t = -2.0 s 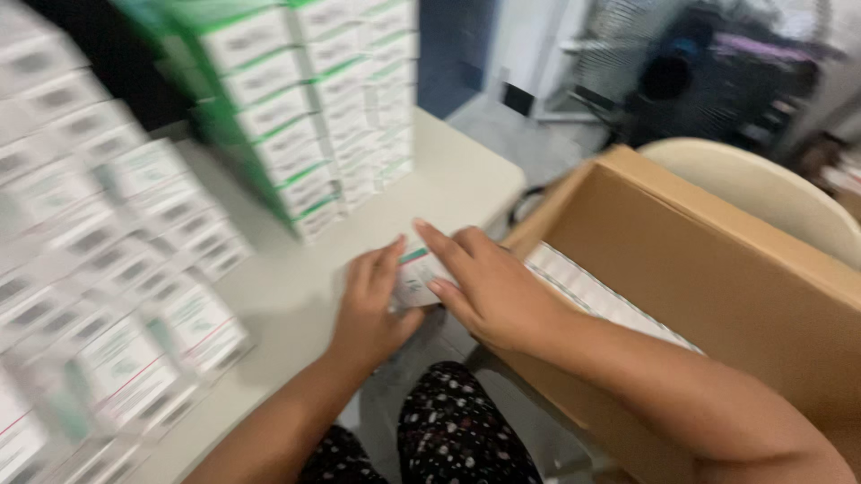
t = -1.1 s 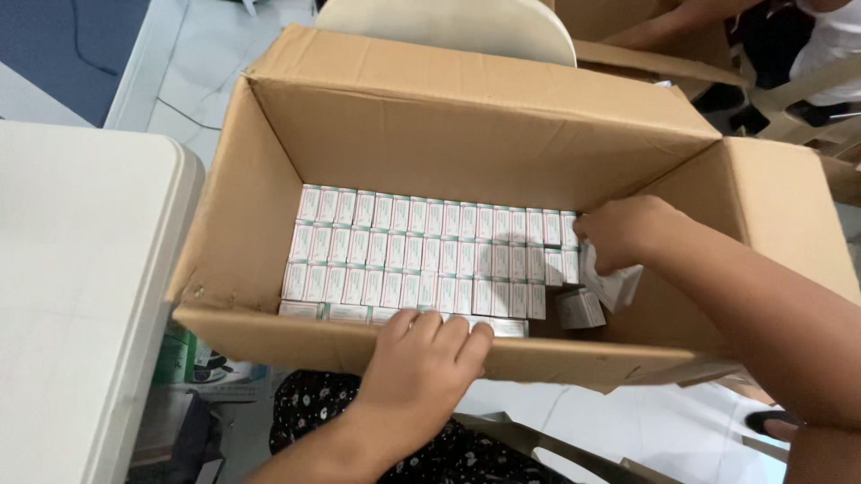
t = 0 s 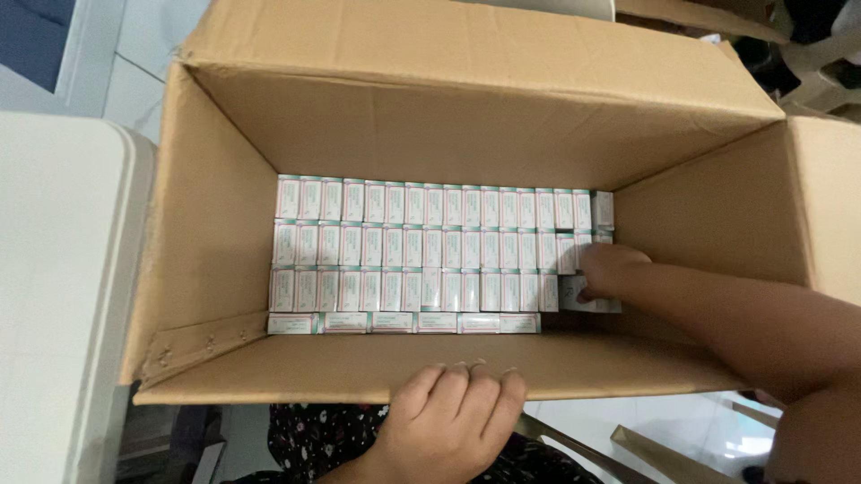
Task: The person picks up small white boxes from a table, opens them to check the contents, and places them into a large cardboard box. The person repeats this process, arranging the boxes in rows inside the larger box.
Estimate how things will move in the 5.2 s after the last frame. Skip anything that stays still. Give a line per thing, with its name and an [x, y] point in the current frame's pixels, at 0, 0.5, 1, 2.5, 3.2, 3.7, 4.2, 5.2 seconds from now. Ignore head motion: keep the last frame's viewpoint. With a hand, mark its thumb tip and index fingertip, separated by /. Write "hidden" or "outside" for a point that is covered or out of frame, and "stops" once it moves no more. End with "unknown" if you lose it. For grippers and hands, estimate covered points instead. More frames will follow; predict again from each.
left hand: [502, 393]/[504, 370] [506, 410]/[520, 376] outside outside outside outside outside outside
right hand: [581, 307]/[601, 287] [608, 235]/[609, 221] [336, 289]/[300, 210] outside unknown

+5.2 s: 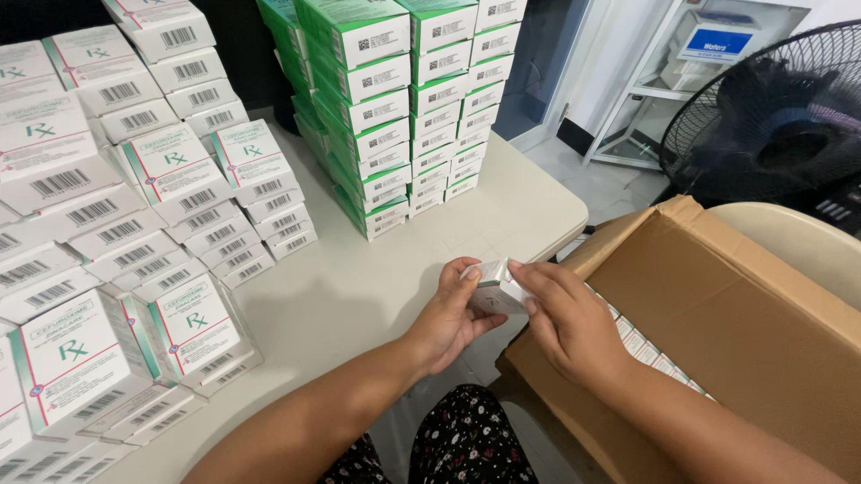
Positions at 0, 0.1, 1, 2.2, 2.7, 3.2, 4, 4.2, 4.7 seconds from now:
small white Rx medicine box: [498, 289] [499, 288] [499, 285] [544, 277] [841, 451] outside outside outside hidden
left hand: [472, 268]/[481, 265] [473, 268]/[481, 265] [471, 270]/[475, 265] [502, 268]/[522, 259] outside/[733, 412] [683, 432]/[690, 427] [691, 436]/[693, 436] [685, 440]/[693, 432] [651, 415]/[675, 379]
right hand: [531, 300]/[514, 264] [533, 301]/[515, 264] [534, 295]/[516, 253] [577, 292]/[592, 282] outside/[839, 404] outside outside outside [627, 328]/[660, 330]

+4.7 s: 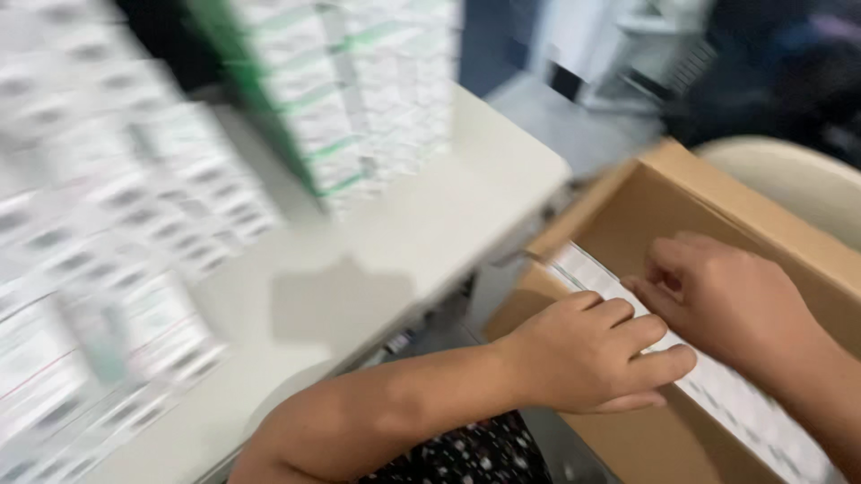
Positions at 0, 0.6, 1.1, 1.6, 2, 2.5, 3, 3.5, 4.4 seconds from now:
small white Rx medicine box: [168, 329] [168, 329] [178, 331] [525, 210] [560, 219] [544, 253] [553, 268] [560, 282] [553, 279]
left hand: [660, 399]/[689, 361] [352, 332]/[354, 309] [360, 355]/[363, 329] [401, 335]/[363, 223] [539, 278]/[518, 177] [524, 273]/[530, 212] [518, 292]/[535, 225] [526, 302]/[545, 238] [531, 294]/[545, 238]
right hand: [630, 291]/[669, 291] [154, 351]/[171, 313] [135, 343]/[195, 298] [517, 252]/[534, 193] [550, 262]/[563, 209] [591, 260]/[584, 214] [599, 275]/[602, 218] [605, 298]/[607, 233] [575, 301]/[581, 230]

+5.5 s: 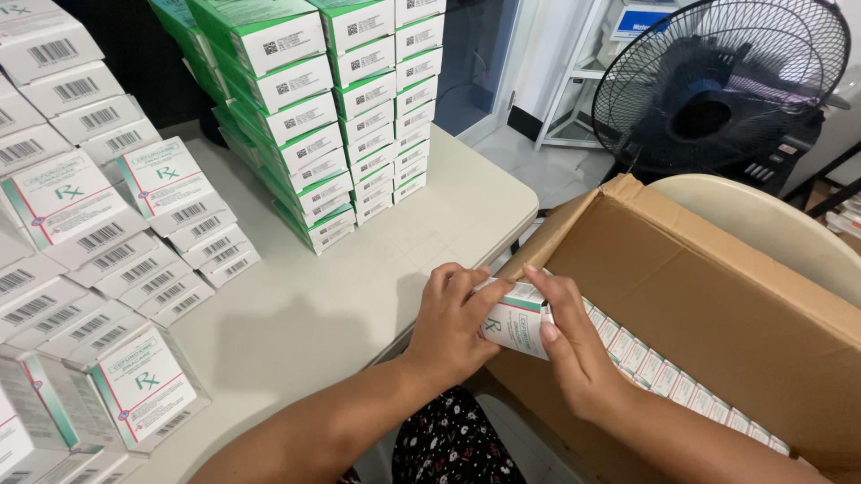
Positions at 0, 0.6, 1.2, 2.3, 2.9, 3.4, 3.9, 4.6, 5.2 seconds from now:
small white Rx medicine box: [517, 319] [520, 299] [740, 345] outside outside outside outside outside outside
left hand: [504, 338]/[510, 280] [521, 319]/[505, 265] [635, 475]/[644, 398] [645, 415]/[641, 426] [650, 412]/[642, 421] [658, 418]/[641, 419] [661, 420]/[644, 421] outside/[641, 443] outside
right hand: [545, 327]/[530, 272] [509, 319]/[543, 227] [733, 363]/[724, 300] outside outside outside outside outside outside

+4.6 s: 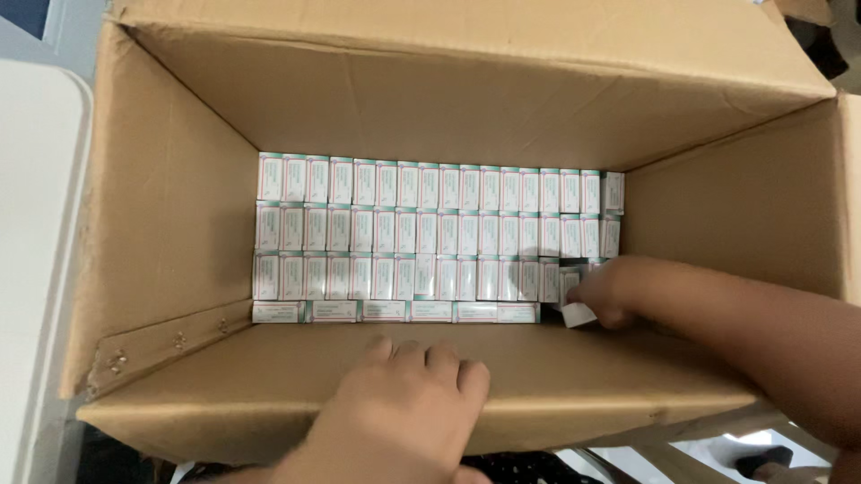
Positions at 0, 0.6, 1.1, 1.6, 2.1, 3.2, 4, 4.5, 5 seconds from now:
small white Rx medicine box: [580, 309] [604, 277] [585, 313] [552, 314] [574, 283] hidden hidden hidden hidden
left hand: [492, 483]/[455, 387] [561, 301]/[566, 300] [516, 310]/[561, 306] [501, 307]/[537, 302] [447, 212]/[480, 187] [361, 426]/[327, 380] outside outside outside
right hand: [612, 320]/[570, 303] [645, 301]/[631, 289] [615, 321]/[610, 315] [579, 321]/[574, 312] [555, 257]/[575, 238] [502, 283]/[486, 237] outside outside outside

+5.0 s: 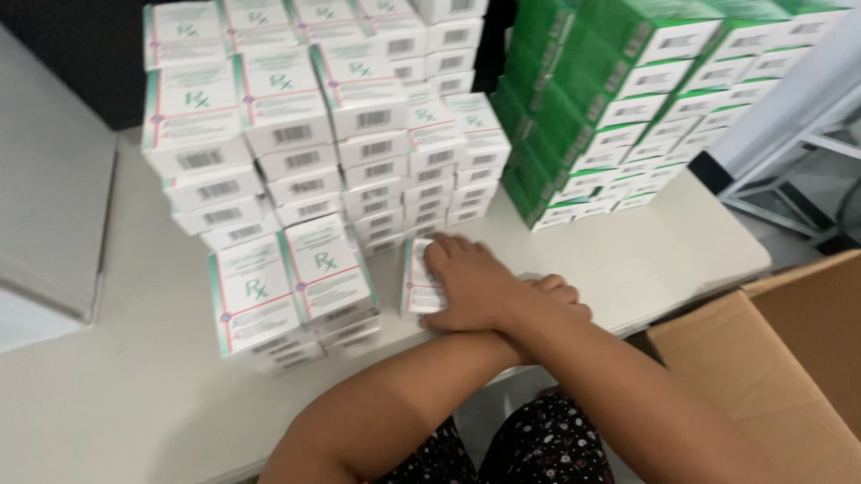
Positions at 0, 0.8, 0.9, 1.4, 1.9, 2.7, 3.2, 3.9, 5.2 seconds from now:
small white Rx medicine box: [425, 278] [819, 325] [819, 326] [761, 350] [735, 347] [739, 346] [734, 328] [731, 322] [729, 349]
left hand: [573, 344]/[575, 325] [720, 377]/[706, 294] [785, 385]/[771, 293] [752, 372]/[776, 315] [707, 357]/[768, 313] [708, 357]/[752, 310] [709, 349]/[762, 296] [700, 341]/[746, 287] [714, 383]/[763, 319]
right hand: [424, 323]/[426, 255] [780, 369]/outside [776, 366]/outside [777, 367]/[819, 298] [777, 371]/[776, 329] [813, 371]/[788, 356] [768, 357]/[757, 354] [791, 345]/[781, 345] [769, 407]/[779, 360]

